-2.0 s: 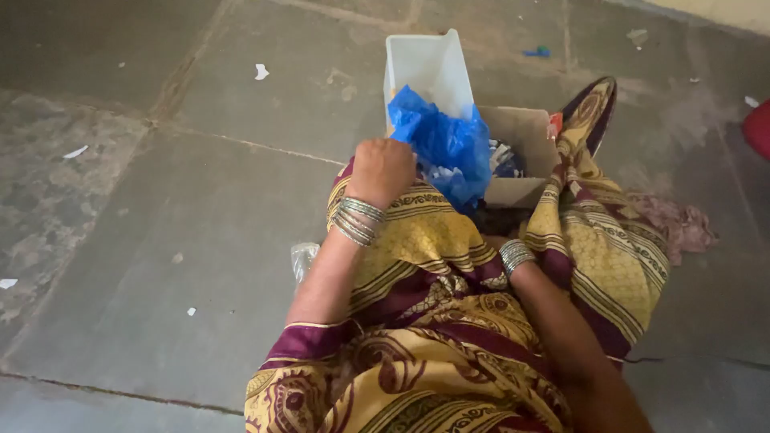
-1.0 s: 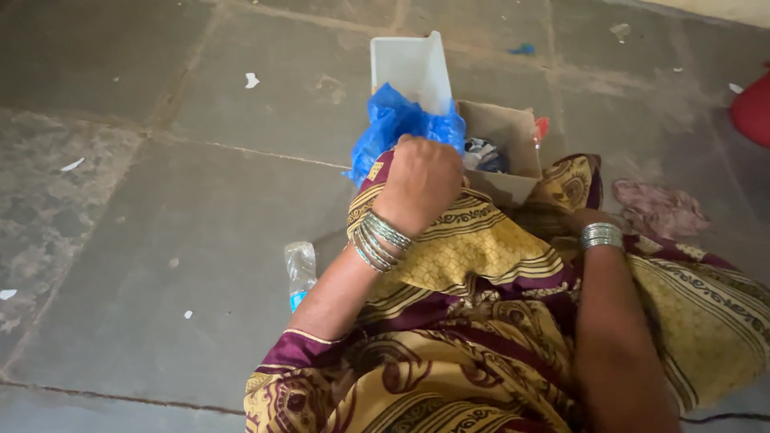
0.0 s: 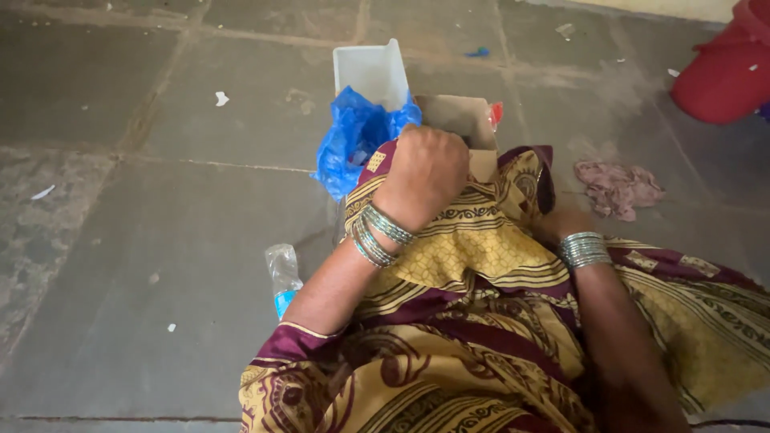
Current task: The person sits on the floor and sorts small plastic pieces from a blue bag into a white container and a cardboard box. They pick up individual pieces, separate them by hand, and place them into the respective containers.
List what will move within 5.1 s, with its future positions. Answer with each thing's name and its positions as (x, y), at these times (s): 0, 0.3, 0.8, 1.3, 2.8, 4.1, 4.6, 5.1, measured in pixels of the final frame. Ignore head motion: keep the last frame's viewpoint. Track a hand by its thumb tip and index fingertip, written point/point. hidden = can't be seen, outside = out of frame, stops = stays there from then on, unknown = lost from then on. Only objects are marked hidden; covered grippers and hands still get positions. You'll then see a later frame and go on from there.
white plastic container: (374, 89) (374, 89) (374, 89) (374, 89) (389, 105) (416, 98) (411, 108) (392, 104)
blue plastic bag: (359, 136) (359, 136) (359, 136) (359, 136) (346, 134) (398, 131) (394, 144) (397, 136)
cardboard box: (463, 135) (463, 135) (463, 135) (463, 135) (463, 135) (477, 143) (479, 141) (486, 149)
left hand: (456, 158)/(446, 167) (458, 162)/(449, 171) (438, 163)/(430, 170) (436, 157)/(423, 166) (350, 169)/(348, 169) (432, 166)/(421, 171) (395, 193)/(392, 196) (428, 181)/(407, 177)
right hand: (518, 213)/(541, 202) (525, 217)/(546, 226) (498, 222)/(512, 223) (482, 207)/(497, 217) (422, 204)/(425, 204) (486, 185)/(475, 174) (468, 183)/(461, 168) (483, 194)/(474, 186)

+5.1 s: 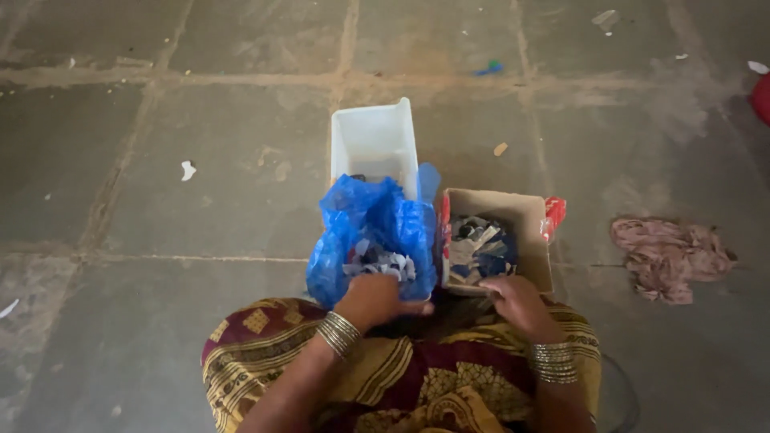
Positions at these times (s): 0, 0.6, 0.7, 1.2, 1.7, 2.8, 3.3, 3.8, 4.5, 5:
blue plastic bag: (373, 241) (364, 248) (365, 251) (369, 252) (349, 250) stops
cardboard box: (496, 241) (488, 247) (481, 249) (478, 250) (459, 254) stops
cream plastic scrap: hidden hidden hidden hidden hidden (449, 248) (432, 269) stops
left hand: (415, 297)/(391, 283) (441, 243)/(438, 235) (439, 244)/(442, 227) (399, 239)/(394, 222) (385, 268)/(377, 267) (378, 257)/(378, 255) (379, 266)/(376, 263) (383, 249)/(380, 243) (380, 282)/(388, 269) (389, 280)/(390, 279)
right hand: (492, 295)/(480, 281) (490, 308)/(470, 291) (485, 310)/(464, 294) (471, 306)/(457, 296) (450, 293)/(450, 287) (454, 249)/(447, 237) (449, 248)/(441, 236) (395, 269)/(398, 254) (452, 252)/(448, 240) (445, 253)/(440, 240)

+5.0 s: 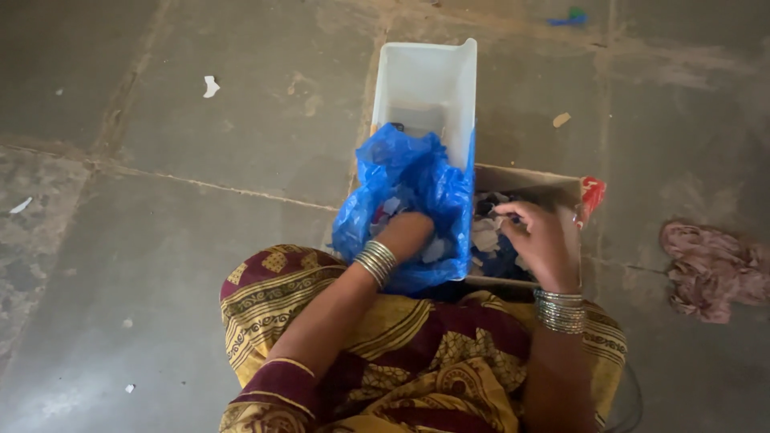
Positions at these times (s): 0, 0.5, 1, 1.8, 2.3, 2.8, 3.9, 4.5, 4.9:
ragged white plastic scrap: hidden (439, 216) (476, 228) hidden hidden hidden hidden hidden hidden
flat white plastic piece: hidden (436, 204) (434, 201) (443, 234) (450, 227) (508, 215) hidden hidden hidden
left hand: (427, 235)/(427, 234) (435, 208)/(433, 210) (432, 197)/(437, 199) (444, 211)/(452, 215) (442, 224)/(451, 208) (417, 222)/(422, 217) (435, 211)/(440, 209) (417, 231)/(428, 225) (427, 213)/(429, 211)
right hand: (500, 220)/(497, 206) (469, 219)/(469, 198) (476, 221)/(480, 194) (492, 209)/(494, 203) (468, 223)/(470, 205) (528, 203)/(525, 197) (479, 220)/(475, 206) (538, 209)/(524, 200) (516, 212)/(505, 206)

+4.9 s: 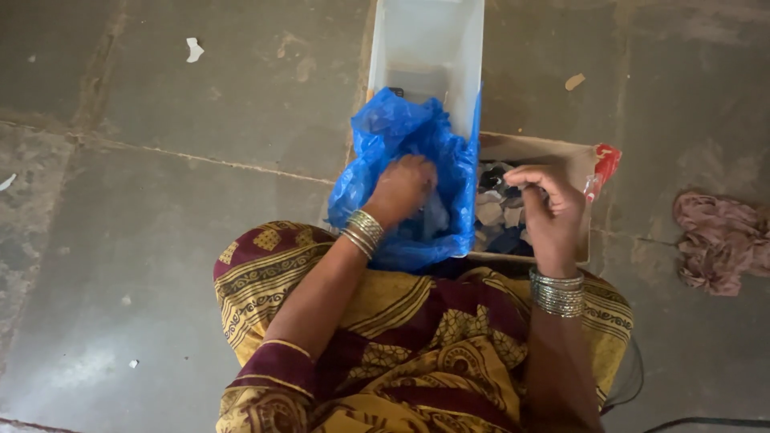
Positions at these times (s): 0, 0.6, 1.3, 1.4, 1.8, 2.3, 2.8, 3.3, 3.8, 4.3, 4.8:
bubble wrap piece: (433, 214) (451, 198) (513, 216) (513, 216) (513, 216) (513, 216) (513, 216) hidden hidden hidden hidden
small white plastic strip: hidden hidden hidden hidden (444, 180) (461, 186) (524, 168) hidden hidden hidden hidden
crumpled clear plastic film: hidden hidden hidden hidden (448, 166) (461, 163) (464, 168) (472, 182) (487, 182) (493, 179) hidden
left hand: (427, 183)/(430, 180) (451, 191)/(451, 170) (407, 192)/(410, 192) (407, 193)/(408, 196) (435, 173)/(433, 176) (448, 178)/(456, 182) (448, 174)/(453, 182) (455, 193)/(464, 191) (459, 199)/(465, 197) (449, 183)/(454, 172) (415, 203)/(421, 199)
right hand: (523, 182)/(512, 175) (478, 190)/(481, 173) (579, 173)/(572, 167) (573, 168)/(567, 163) (535, 172)/(532, 161) (482, 190)/(484, 174) (551, 170)/(550, 163) (499, 183)/(502, 165) (509, 178)/(521, 158) (522, 179)/(535, 160) (574, 181)/(580, 159)

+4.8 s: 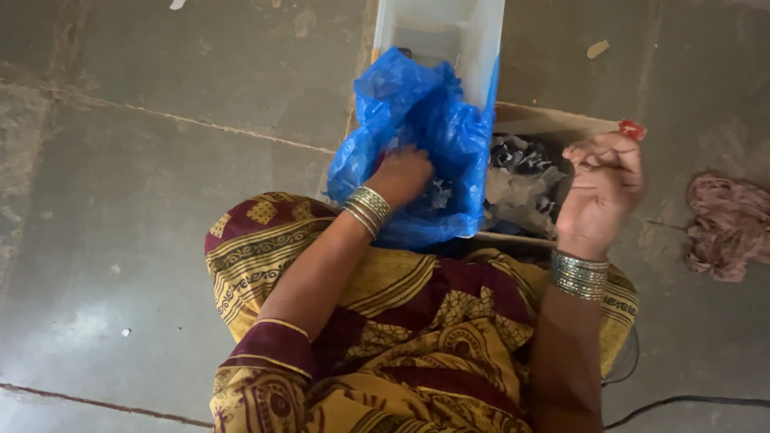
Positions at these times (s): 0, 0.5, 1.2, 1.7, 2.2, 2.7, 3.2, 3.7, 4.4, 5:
black and white wrapper scrap: hidden hidden (468, 167) (544, 152) (573, 167) hidden hidden hidden hidden hidden
long clear plastic strip: hidden hidden hidden hidden hidden hidden hidden (439, 172) (478, 186) (477, 172)
left hand: (418, 180)/(425, 176) (436, 156)/(440, 152) (461, 146)/(464, 138) (456, 143)/(459, 138) (431, 185)/(446, 173) (442, 195)/(443, 185) (435, 187)/(438, 182) (447, 142)/(449, 143) (469, 168)/(471, 159) (471, 170)/(474, 172)
right hand: (593, 164)/(603, 141) (569, 161)/(573, 141) (487, 174)/(494, 151) (543, 161)/(556, 137) (582, 161)/(588, 138) (582, 157)/(588, 138) (577, 154)/(583, 138) (535, 152)/(537, 139) (501, 159)/(511, 146) (507, 153)/(512, 144)

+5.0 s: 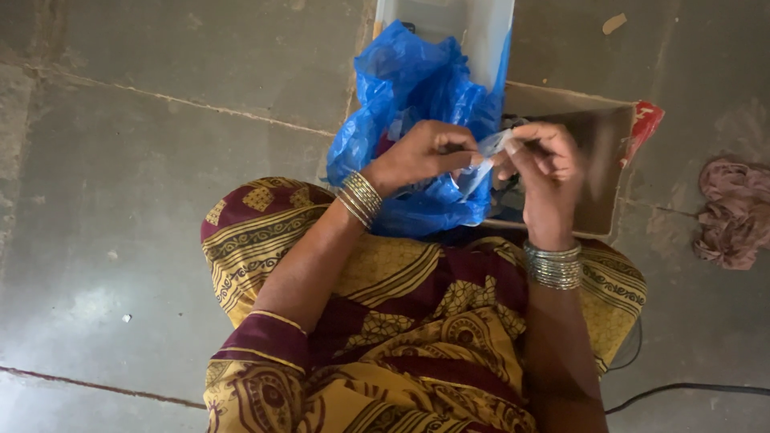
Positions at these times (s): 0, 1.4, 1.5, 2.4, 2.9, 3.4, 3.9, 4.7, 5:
long clear plastic strip: (481, 162) (489, 155) (490, 150) (519, 129) (509, 151) (492, 140) (484, 136) (472, 154) (491, 145)
left hand: (475, 160)/(478, 162) (477, 157)/(481, 154) (476, 154)/(480, 151) (461, 117)/(458, 121) (479, 148)/(492, 105) (480, 157)/(478, 160) (476, 154)/(485, 146) (472, 147)/(478, 155) (476, 142)/(487, 128)
right hand: (514, 142)/(519, 132) (505, 163)/(510, 141) (507, 159)/(512, 141) (579, 133)/(580, 125) (535, 149)/(531, 139) (506, 153)/(511, 121) (493, 155)/(492, 127) (497, 154)/(508, 136) (504, 150)/(509, 136)

